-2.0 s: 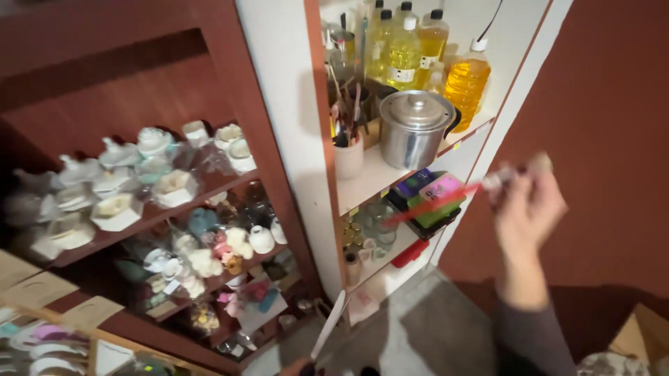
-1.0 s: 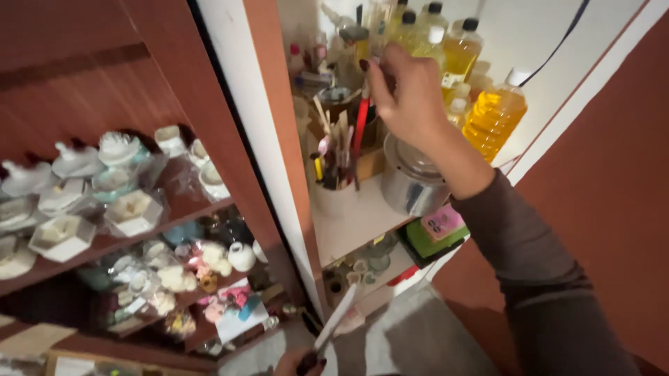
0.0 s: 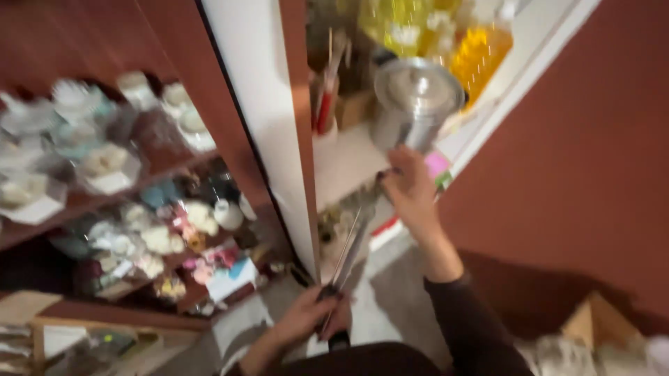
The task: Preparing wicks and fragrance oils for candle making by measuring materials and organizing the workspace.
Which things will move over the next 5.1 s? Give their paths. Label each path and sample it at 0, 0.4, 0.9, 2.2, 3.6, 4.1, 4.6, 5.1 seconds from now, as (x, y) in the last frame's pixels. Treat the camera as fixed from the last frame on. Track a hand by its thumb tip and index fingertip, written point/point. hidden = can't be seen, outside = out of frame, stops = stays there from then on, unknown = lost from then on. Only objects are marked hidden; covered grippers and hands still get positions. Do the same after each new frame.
black-handled knife: (341, 272) (422, 353) outside outside outside outside outside outside
left hand: (334, 301)/(346, 300) outside outside outside outside outside outside outside
right hand: (385, 182)/(397, 152) outside outside outside outside outside outside outside

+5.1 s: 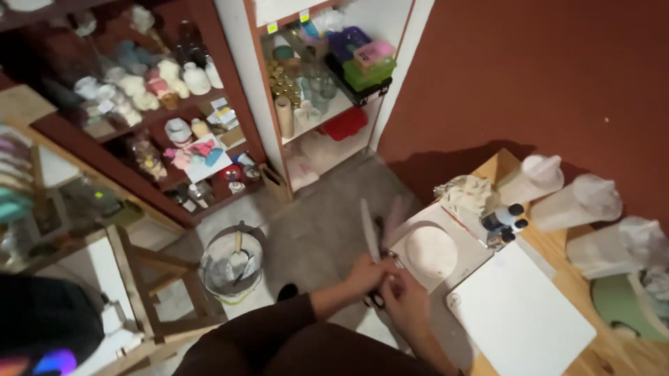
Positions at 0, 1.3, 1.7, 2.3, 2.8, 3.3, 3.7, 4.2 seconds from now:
black-handled knife: (387, 245) (553, 209) (566, 173) (620, 86) (639, 112) (581, 196) (633, 180) (633, 180)
black wick trimmer scissors: (376, 284) (524, 215) (547, 168) (602, 72) (616, 88) (579, 194) (636, 172) (636, 172)
silver table knife: (371, 238) (529, 222) (533, 187) (562, 98) (578, 127) (562, 201) stops
translucent plastic pitcher: (577, 204) (577, 204) (577, 204) (585, 181) (623, 167) stops
left hand: (389, 258)/(392, 263) (525, 222)/(524, 223) (537, 177)/(536, 185) (583, 80)/(582, 99) (604, 107)/(602, 125) (575, 206)/(582, 212) (594, 132)/(598, 143) (601, 97)/(601, 117)
right hand: (383, 279)/(385, 269) (523, 241)/(520, 234) (587, 229)/(581, 226) (581, 195)/(567, 196) (592, 189)/(581, 198) (629, 178)/(641, 186) (630, 194)/(634, 205) (581, 304)/(579, 315)

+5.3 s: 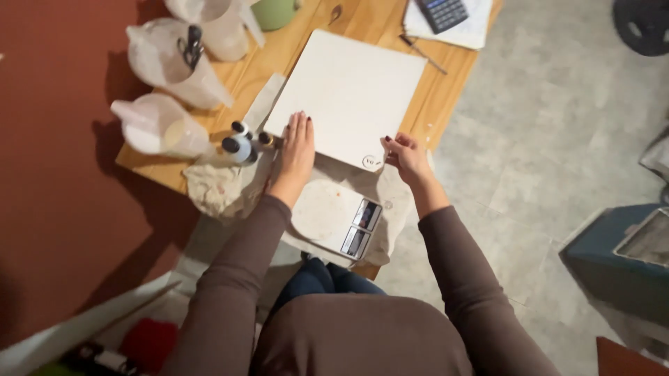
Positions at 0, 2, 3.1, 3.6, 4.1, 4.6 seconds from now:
white square board: (346, 99) (238, 207) (140, 277) (141, 298) (139, 279) (139, 279)
left hand: (309, 139)/(310, 120) (283, 308)/(284, 304) unknown
right hand: (388, 141)/(389, 142) (280, 211)/(283, 202) (146, 261)/(136, 264) (139, 287)/(127, 287) (237, 299)/(232, 295) (190, 303)/(181, 311)

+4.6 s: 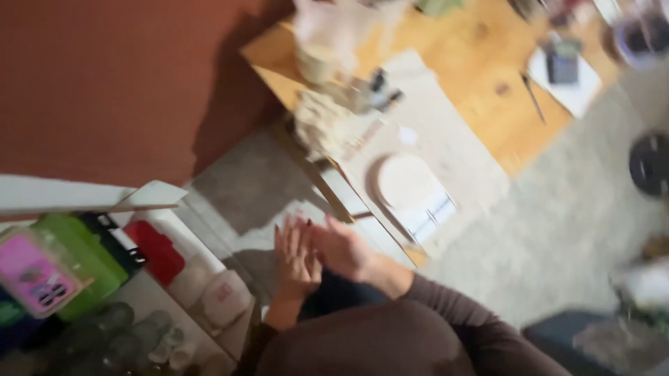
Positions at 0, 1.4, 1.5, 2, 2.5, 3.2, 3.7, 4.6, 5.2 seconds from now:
white digital kitchen scale: (414, 195) (453, 141) (471, 112) (466, 61) (483, 56) stops
large pale blue bottle with black cap: (366, 92) (366, 92) (366, 92) (366, 92) (369, 80) outside (569, 29) outside outside
small white-labelled bottle with black cap: (378, 81) (378, 81) (378, 81) (378, 81) (387, 57) outside outside outside outside
small amber bottle with black cap: (392, 99) (392, 99) (392, 99) (392, 99) (396, 77) outside outside hidden hidden
left hand: (313, 250)/(306, 226) (438, 185)/(429, 169) (452, 169)/(447, 153) (414, 129)/(387, 117) (383, 91)/(360, 63) (559, 17)/outside (574, 41)/(558, 21) (595, 14)/outside outside
right hand: (320, 239)/(292, 243) (494, 145)/(491, 139) (514, 121)/(512, 118) (502, 61)/(495, 66) (408, 87)/(395, 40) outside outside outside outside

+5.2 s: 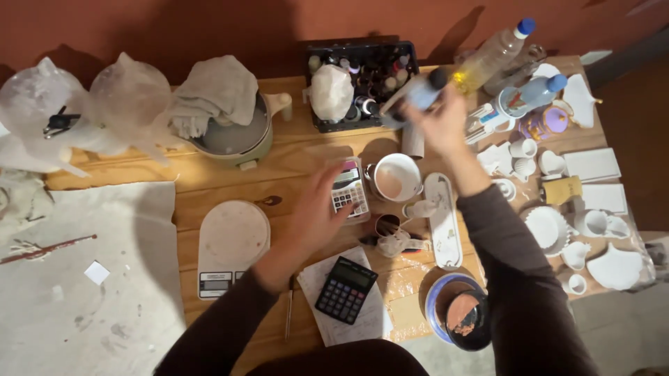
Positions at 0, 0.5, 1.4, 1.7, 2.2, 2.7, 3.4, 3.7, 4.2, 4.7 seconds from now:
large pale blue bottle with black cap: (416, 96) (376, 62) (229, 120) hidden hidden hidden hidden hidden hidden hidden
thin reddish-brown stick: (50, 249) (50, 249) (50, 249) (50, 249) (67, 241) (137, 295) (76, 243) (34, 360) (200, 358) (347, 346)
bunch of short white wicks: (25, 248) (25, 248) (25, 248) (27, 251) (30, 256) (46, 251) (15, 342) (24, 339) (183, 327) (241, 326)
small white paper square: (96, 273) (96, 273) (96, 273) (96, 273) (96, 273) (96, 273) (76, 263) (17, 331) (170, 350) (293, 335)
left hand: (351, 203)/(341, 166) (228, 311)/(229, 299) outside outside (13, 271)/(5, 252) (29, 255)/(25, 252) outside (0, 344)/(4, 333) (166, 326)/(178, 323) (236, 309)/(260, 324)
right hand: (406, 103)/(421, 85) (361, 76)/(382, 52) (184, 211)/(179, 205) (48, 275)/(39, 266) (91, 263)/(93, 256) (134, 317)/(136, 314) (71, 273)/(84, 266) (25, 334)/(11, 337) (176, 367)/(172, 354) (300, 344)/(305, 331)

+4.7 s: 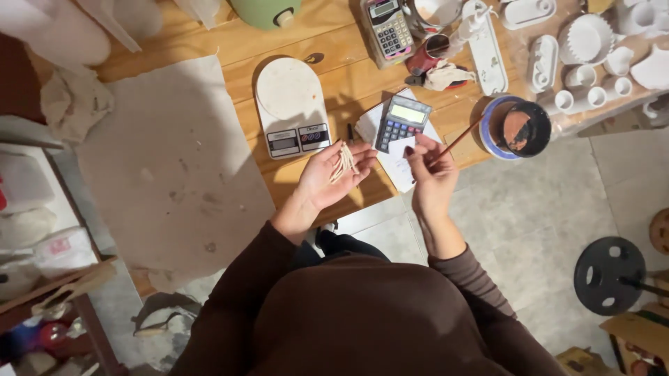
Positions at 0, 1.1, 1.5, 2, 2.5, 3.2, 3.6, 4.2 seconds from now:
thin reddish-brown stick: (456, 142) (406, 163) (415, 169) (410, 175) (428, 172) (432, 187) (418, 181) (397, 178)
bunch of short white wicks: (344, 163) (347, 171) (350, 174) (356, 178) (359, 185) (350, 186) (348, 181) (353, 180)
small white paper square: (401, 147) (372, 151) (372, 153) (378, 156) (378, 160) (373, 161) (372, 159) (376, 156)
left hand: (341, 141)/(368, 147) (327, 142)/(373, 135) (325, 148)/(372, 138) (327, 159)/(375, 144) (342, 175)/(377, 145) (323, 152)/(374, 143) (350, 189)/(372, 142) (343, 182)/(371, 144)
right hand: (411, 151)/(414, 138) (365, 184)/(366, 181) (378, 192)/(377, 187) (364, 195)/(367, 195) (388, 194)/(390, 194) (390, 194)/(388, 190) (375, 194)/(372, 193) (360, 196)/(362, 197)

